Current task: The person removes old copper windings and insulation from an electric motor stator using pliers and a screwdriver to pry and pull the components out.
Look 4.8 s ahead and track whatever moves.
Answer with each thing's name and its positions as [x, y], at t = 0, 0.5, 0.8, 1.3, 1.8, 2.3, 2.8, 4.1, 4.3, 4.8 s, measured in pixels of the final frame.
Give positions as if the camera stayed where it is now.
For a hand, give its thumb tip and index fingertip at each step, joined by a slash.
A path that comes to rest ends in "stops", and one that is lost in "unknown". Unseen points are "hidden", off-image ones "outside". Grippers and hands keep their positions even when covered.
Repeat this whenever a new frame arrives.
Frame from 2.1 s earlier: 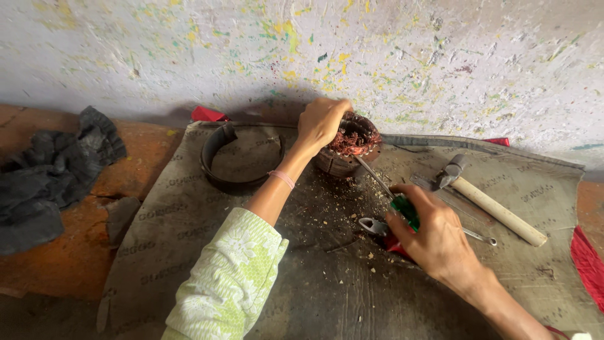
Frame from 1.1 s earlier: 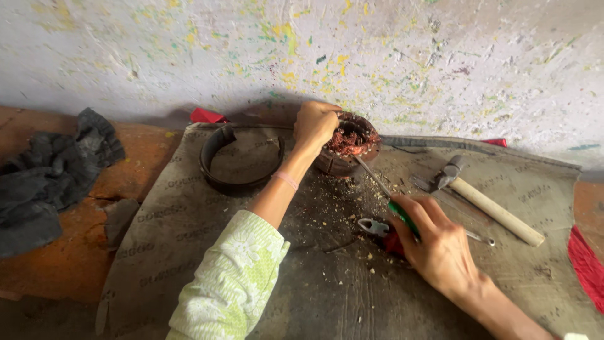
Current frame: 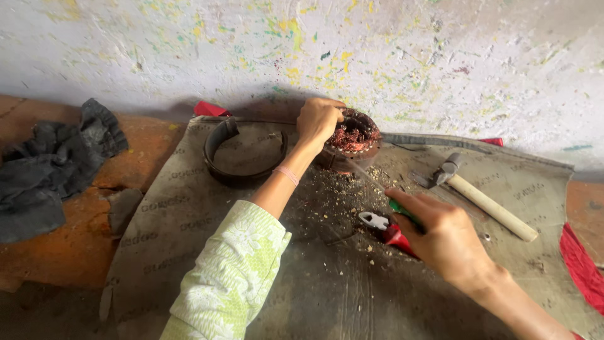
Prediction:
motor stator with copper windings: [348, 143] [350, 143] [349, 144] [348, 144] [348, 142] [350, 142] [348, 144] [348, 160] [348, 162] [342, 162]
green-handled screwdriver: [389, 197] [399, 195] [390, 195] [387, 197] [394, 192] [385, 190] [385, 172] [418, 172] [417, 173] [415, 181]
left hand: [336, 119]/[343, 111] [337, 120]/[342, 112] [338, 119]/[343, 110] [335, 122]/[342, 111] [336, 123]/[342, 112] [337, 120]/[342, 110] [337, 121]/[342, 111] [328, 177]/[353, 162] [347, 182]/[347, 162] [354, 151]/[361, 147]
right hand: [397, 218]/[387, 193] [406, 214]/[403, 187] [396, 211]/[390, 183] [390, 211]/[386, 184] [397, 204]/[401, 181] [382, 203]/[387, 185] [387, 183]/[388, 159] [418, 186]/[422, 165] [417, 189]/[421, 167] [422, 200]/[419, 177]

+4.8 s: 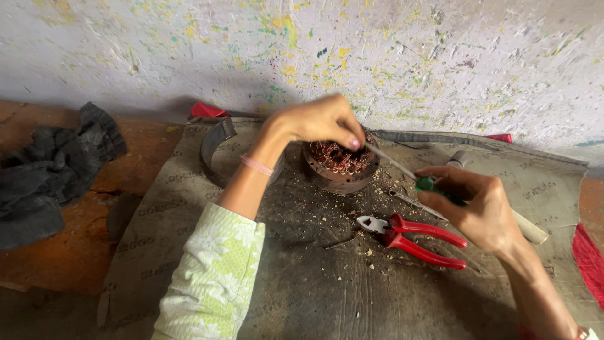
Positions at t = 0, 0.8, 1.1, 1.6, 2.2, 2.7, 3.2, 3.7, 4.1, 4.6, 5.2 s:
green-handled screwdriver: [418, 179] [423, 202] [405, 199] [390, 216] [387, 216] [387, 213] [390, 209] [420, 183] [413, 175] [440, 218] [472, 222]
wooden-handled hammer: [514, 218] [514, 218] [514, 218] [514, 218] [514, 218] [514, 218] [514, 218] [514, 218] [514, 218] [514, 218] [498, 201]
left hand: [354, 149]/[362, 145] [359, 115]/[351, 124] [357, 116]/[345, 130] [359, 98]/[328, 124] [355, 123]/[356, 121] [353, 125]/[355, 122] [349, 130]/[352, 123] [355, 128]/[357, 123] stops
right hand: [425, 199]/[422, 176] [432, 217]/[428, 195] [429, 224]/[414, 194] [390, 232]/[387, 197] [384, 232]/[388, 209] [386, 229]/[381, 199] [393, 229]/[388, 188] [423, 194]/[417, 176] [417, 185]/[406, 176] [436, 234]/[434, 212] [437, 183]/[436, 173]

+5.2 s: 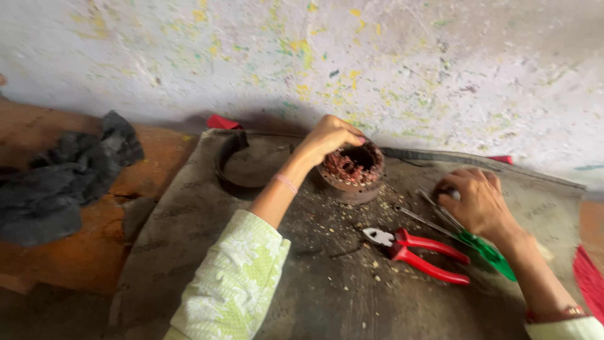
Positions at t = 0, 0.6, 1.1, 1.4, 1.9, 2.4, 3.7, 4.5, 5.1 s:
motor stator with copper windings: [352, 170] [353, 167] [355, 168] [355, 168] [355, 168] [358, 164] [355, 152] stops
flat metal blade: [446, 205] [442, 200] [446, 166] [399, 158] [406, 147] [395, 162] [382, 167] [384, 170] [407, 157]
wooden-handled hammer: [500, 215] [514, 206] stops
left hand: [361, 143]/[362, 137] [367, 130]/[363, 138] [371, 122]/[365, 128] [392, 143]/[391, 136] [384, 109]/[378, 108] [384, 172]/[313, 138] [357, 138]/[332, 121] [346, 143]/[329, 119] [347, 143]/[330, 119]
right hand: [441, 197]/[439, 187] [443, 202]/[444, 191] [443, 154]/[443, 148] [396, 151]/[392, 153] [410, 163]/[405, 165] [400, 174]/[401, 169] [394, 183]/[394, 180] [397, 188]/[397, 186] [409, 170]/[415, 159]

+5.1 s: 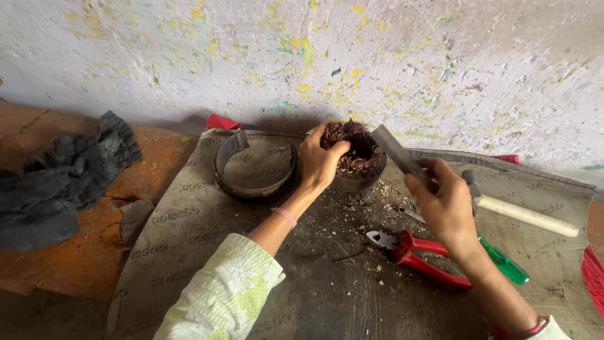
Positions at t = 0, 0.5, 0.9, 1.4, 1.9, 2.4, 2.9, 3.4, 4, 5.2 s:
flat metal blade: [408, 162] [384, 172] [420, 155] [396, 171] [391, 174] [388, 173] [385, 170] [387, 178] [379, 156] [390, 180]
left hand: [346, 146]/[329, 121] [346, 148]/[333, 123] [346, 149]/[334, 124] [355, 149]/[354, 120] [356, 154]/[338, 127] [353, 156]/[338, 128] stops
right hand: [409, 176]/[416, 164] [397, 190]/[393, 163] [431, 174]/[431, 151] [406, 187]/[405, 157] [400, 191]/[398, 164] [398, 194]/[396, 165] [396, 191]/[391, 163] [398, 200]/[394, 168] [396, 185]/[388, 151] [402, 209]/[401, 177]

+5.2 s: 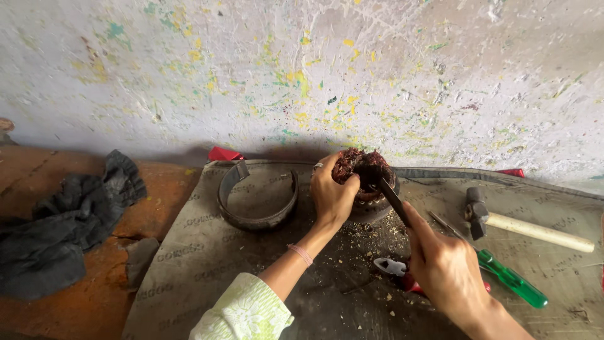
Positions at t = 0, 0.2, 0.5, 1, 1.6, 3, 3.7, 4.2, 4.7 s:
flat metal blade: [396, 205] [377, 175] [394, 200] [384, 180] [379, 174] [378, 173] [402, 206] stops
right hand: [411, 235]/[407, 202] [388, 194]/[384, 168] [413, 238]/[402, 197] [403, 214]/[394, 179] [396, 201]/[387, 169] [398, 201]/[387, 163] [424, 243]/[412, 204] [423, 239]/[413, 201] [421, 246]/[411, 202]

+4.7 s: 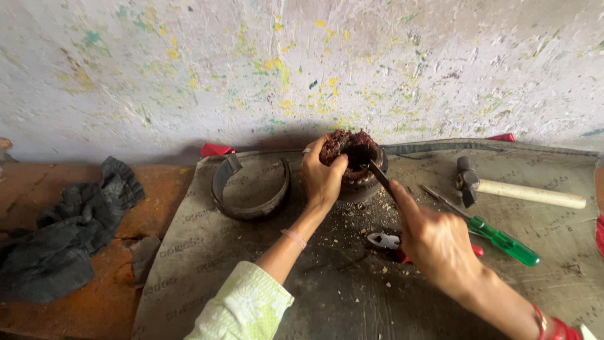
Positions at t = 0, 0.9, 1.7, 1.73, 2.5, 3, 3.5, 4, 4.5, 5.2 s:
flat metal blade: [385, 184] [371, 166] [361, 153] [364, 155] [371, 165] [366, 159] [366, 159] [363, 157] [360, 152] [363, 152]
left hand: [344, 157]/[325, 134] [342, 154]/[326, 133] [343, 159]/[333, 136] [343, 158]/[332, 135] [342, 157]/[329, 136] [342, 156]/[327, 135] [342, 156]/[326, 136] [338, 147]/[324, 135] stops
right hand: [405, 219]/[392, 177] [393, 199]/[379, 160] [396, 181]/[371, 146] [397, 186]/[373, 149] [397, 193]/[375, 154] [394, 193]/[373, 153] [403, 186]/[374, 153] [386, 174]/[371, 149] [385, 170]/[370, 144] [386, 172]/[369, 150]

